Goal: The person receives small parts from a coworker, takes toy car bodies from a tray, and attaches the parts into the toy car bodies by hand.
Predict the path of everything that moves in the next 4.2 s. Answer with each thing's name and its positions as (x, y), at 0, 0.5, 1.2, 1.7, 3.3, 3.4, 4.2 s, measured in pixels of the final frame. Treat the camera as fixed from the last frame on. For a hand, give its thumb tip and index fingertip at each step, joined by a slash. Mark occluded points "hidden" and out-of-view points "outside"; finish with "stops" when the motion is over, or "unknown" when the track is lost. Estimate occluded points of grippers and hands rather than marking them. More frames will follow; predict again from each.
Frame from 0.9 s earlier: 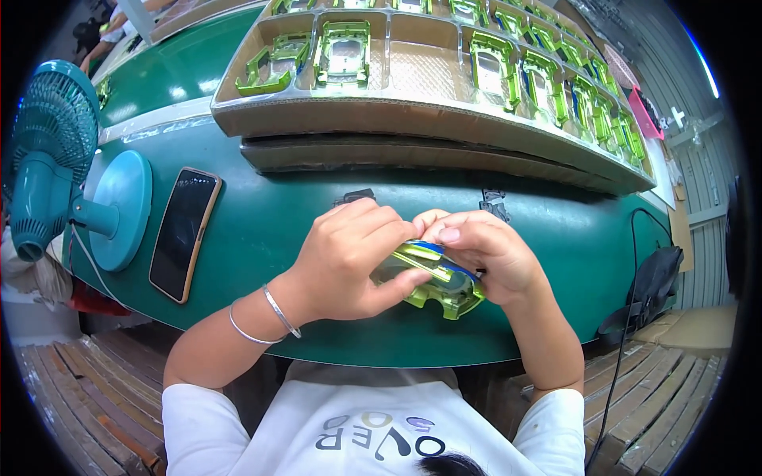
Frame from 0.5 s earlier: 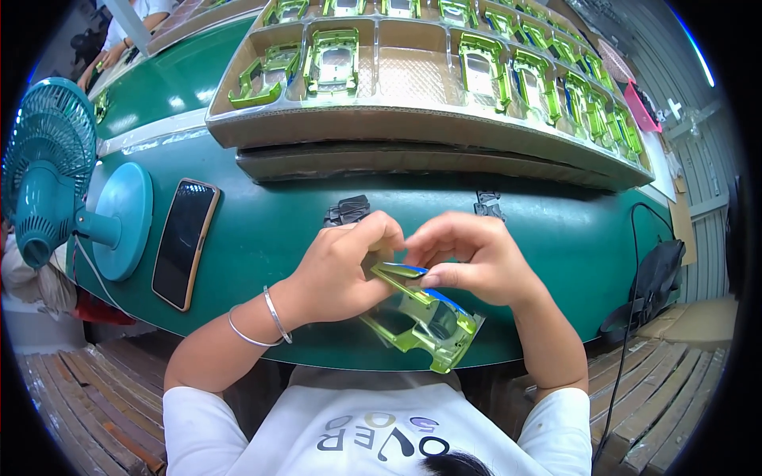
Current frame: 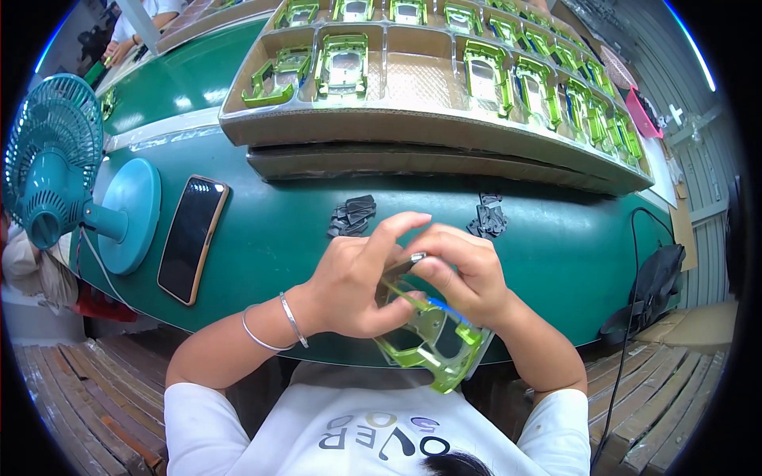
green toy car body: (433, 331) (427, 330) (425, 301) (418, 289) (426, 317) (424, 318) (426, 291)
left hand: (413, 295)/(424, 221) (408, 279)/(413, 265) (403, 277)/(411, 252) (396, 255)/(402, 233) (402, 279)/(405, 268) (401, 281)/(404, 272) (393, 254)/(400, 240)
right hand: (414, 262)/(406, 253) (420, 268)/(413, 253) (414, 270)/(411, 252) (434, 226)/(403, 212) (425, 278)/(423, 262) (424, 281)/(422, 265) (450, 218)/(436, 221)

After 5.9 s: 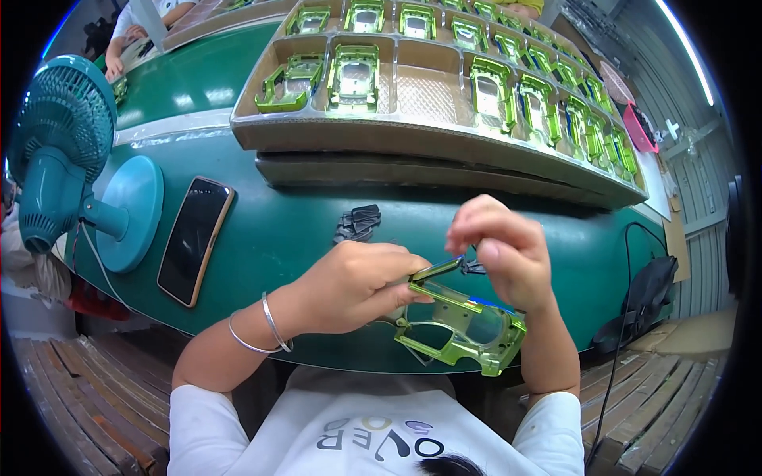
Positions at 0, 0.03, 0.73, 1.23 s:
green toy car body: (455, 319) (453, 319) (427, 340) (424, 284)
left hand: (415, 296)/(426, 280) (414, 295)/(422, 282) (409, 315)/(415, 298) (404, 261)/(406, 233)
right hand: (462, 251)/(445, 234) (479, 257)/(463, 234) (430, 301)/(434, 294) (473, 234)/(406, 241)

